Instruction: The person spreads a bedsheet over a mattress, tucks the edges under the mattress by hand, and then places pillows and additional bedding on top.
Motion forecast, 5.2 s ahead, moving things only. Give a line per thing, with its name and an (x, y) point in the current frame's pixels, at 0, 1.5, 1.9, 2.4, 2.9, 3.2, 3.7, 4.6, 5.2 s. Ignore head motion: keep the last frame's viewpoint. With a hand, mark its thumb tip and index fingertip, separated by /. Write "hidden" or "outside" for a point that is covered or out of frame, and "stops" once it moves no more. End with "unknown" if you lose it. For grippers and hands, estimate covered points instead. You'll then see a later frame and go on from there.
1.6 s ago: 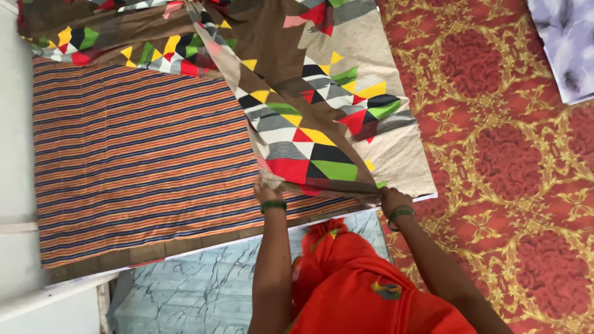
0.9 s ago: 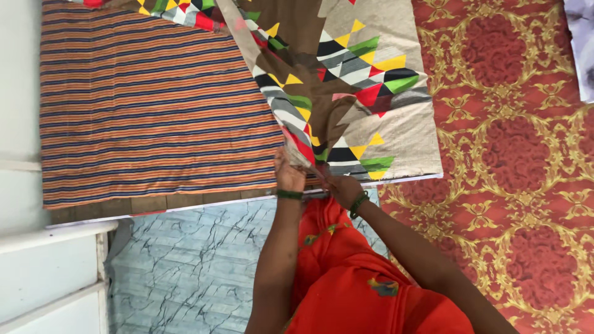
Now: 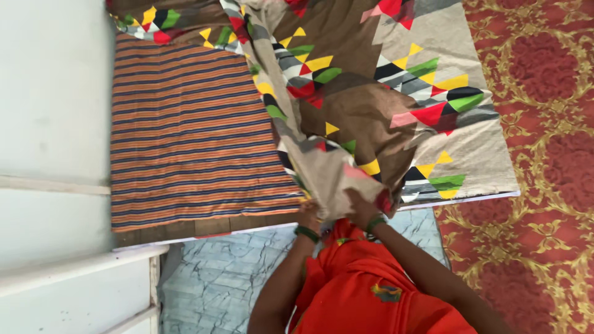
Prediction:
brown geometric-patterned bedsheet: (357, 97) (340, 100) (339, 106) (324, 118) (291, 129) (277, 125) (271, 107) (215, 117) (204, 114)
left hand: (311, 196)/(312, 195) (287, 189)/(277, 178) (251, 197)/(240, 190) (291, 215)/(284, 201) (166, 223)/(151, 221) (195, 225)/(195, 216) (188, 202)/(199, 208) (139, 217)/(145, 214) (122, 196)/(111, 186)
right hand: (347, 213)/(342, 192) (325, 220)/(324, 218) (347, 219)/(344, 203) (298, 234)/(300, 223) (250, 272)/(257, 264) (223, 229)/(228, 222) (200, 228)/(199, 228) (152, 209)/(162, 211) (144, 227)/(147, 226)

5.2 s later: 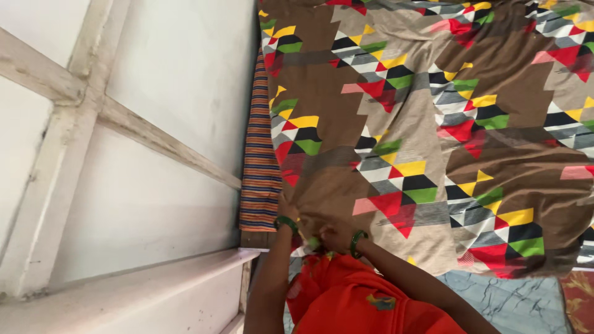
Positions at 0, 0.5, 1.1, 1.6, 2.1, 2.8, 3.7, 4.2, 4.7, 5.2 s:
brown geometric-patterned bedsheet: (427, 130) (405, 138) (368, 129) (363, 137) (347, 148) (346, 153) (333, 115) (316, 99) (310, 97) (327, 107)
left hand: (295, 196)/(282, 183) (280, 219)/(278, 202) (219, 217)/(209, 218) (202, 214)/(186, 223) (289, 154)/(279, 145) (247, 161)/(239, 166) (257, 141)/(248, 152) stops
right hand: (324, 235)/(321, 234) (333, 232)/(333, 232) (339, 224)/(338, 227) (344, 205)/(345, 206) (317, 189)/(329, 165) (327, 198)/(337, 168) (333, 202)/(343, 179) (274, 89)/(282, 92) (261, 79)/(263, 79) (315, 77)/(328, 68)

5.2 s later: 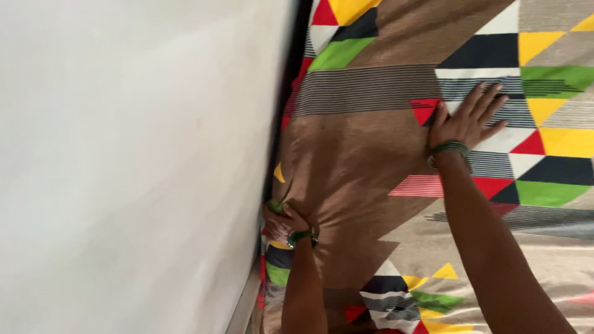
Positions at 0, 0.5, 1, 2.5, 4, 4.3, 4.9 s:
brown geometric-patterned bedsheet: (432, 167) (459, 139) (478, 114) (490, 21) outside outside outside
left hand: (284, 203)/(261, 207) (282, 202)/(257, 206) (378, 86)/(367, 49) (377, 88)/(363, 49) (378, 79)/(361, 43) outside outside
right hand: (440, 102)/(485, 85) (438, 110)/(481, 92) (437, 114)/(478, 100) outside outside outside outside

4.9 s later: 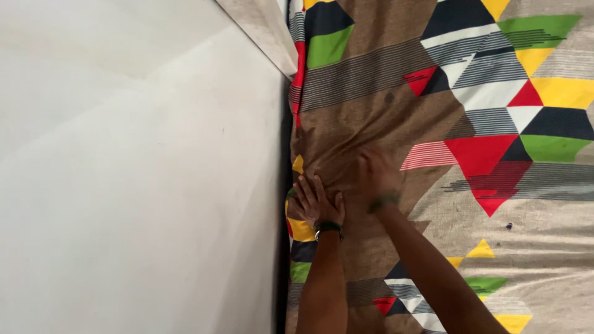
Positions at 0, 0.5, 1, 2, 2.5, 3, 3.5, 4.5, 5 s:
brown geometric-patterned bedsheet: (441, 167) (423, 161) (416, 146) (433, 181) (439, 209) (440, 215) (428, 227) (423, 255) (414, 271)
left hand: (340, 192)/(314, 175) (340, 197)/(316, 181) (339, 193)/(313, 176) (341, 193)/(314, 177) (339, 190)/(312, 174) (310, 207)/(295, 202) (313, 231)/(328, 226) (318, 300)/(290, 290) (319, 300)/(292, 288)
right hand: (360, 158)/(365, 148) (289, 109)/(292, 106) (306, 78)/(312, 44) (395, 211)/(422, 196) (393, 208)/(426, 203) (395, 207)/(427, 202) (396, 207)/(427, 202) (394, 205)/(427, 200) (349, 261)/(357, 238)

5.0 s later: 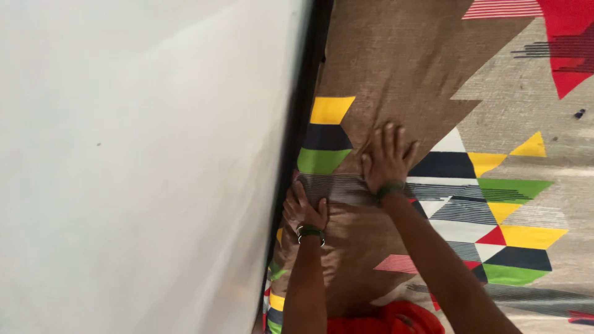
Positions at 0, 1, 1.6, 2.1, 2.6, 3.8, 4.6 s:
brown geometric-patterned bedsheet: (441, 167) (452, 202) (435, 249) (450, 268) (444, 259) (417, 302) (394, 323)
left hand: (324, 198)/(296, 181) (319, 205)/(292, 192) (305, 271)/(278, 262) (291, 264)/(281, 260) (296, 274)/(298, 265) (299, 294)/(274, 290) (301, 296)/(276, 291)
right hand: (366, 154)/(378, 130) (389, 206)/(408, 185) (390, 203)/(409, 182) (367, 267)/(377, 244) (366, 266)/(376, 245) (368, 270)/(378, 250) (328, 304)/(334, 282)

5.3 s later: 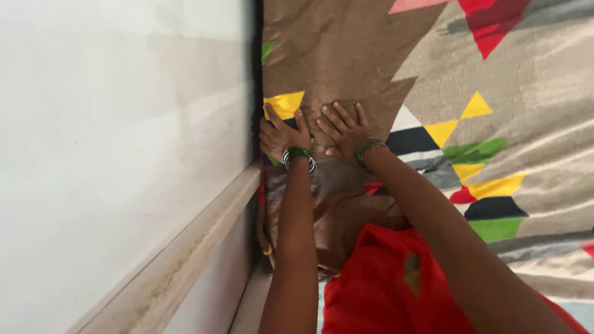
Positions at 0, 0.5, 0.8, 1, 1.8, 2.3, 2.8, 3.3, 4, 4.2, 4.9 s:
brown geometric-patterned bedsheet: (427, 135) (403, 150) (397, 169) (404, 178) (405, 176) (398, 177) (421, 197) (440, 202) (445, 197) (449, 203) (463, 219)
thin striped mattress: hidden hidden hidden hidden hidden hidden hidden hidden hidden (449, 203) (453, 235)
left hand: (299, 112)/(265, 104) (301, 113)/(264, 105) (306, 140)/(275, 121) (306, 192)/(273, 179) (299, 246)/(295, 236) (276, 258)/(283, 256) (303, 269)/(296, 262) (349, 293)/(343, 272) (301, 245)/(304, 246) (298, 240)/(310, 242) (303, 247)/(300, 225)
right hand: (325, 152)/(319, 121) (326, 153)/(321, 122) (323, 150)/(320, 120) (332, 172)/(340, 142) (340, 188)/(348, 160) (337, 188)/(346, 160) (370, 265)/(377, 237) (439, 299)/(432, 289) (445, 252)/(437, 249) (463, 242)/(442, 235) (576, 273)/(554, 239)

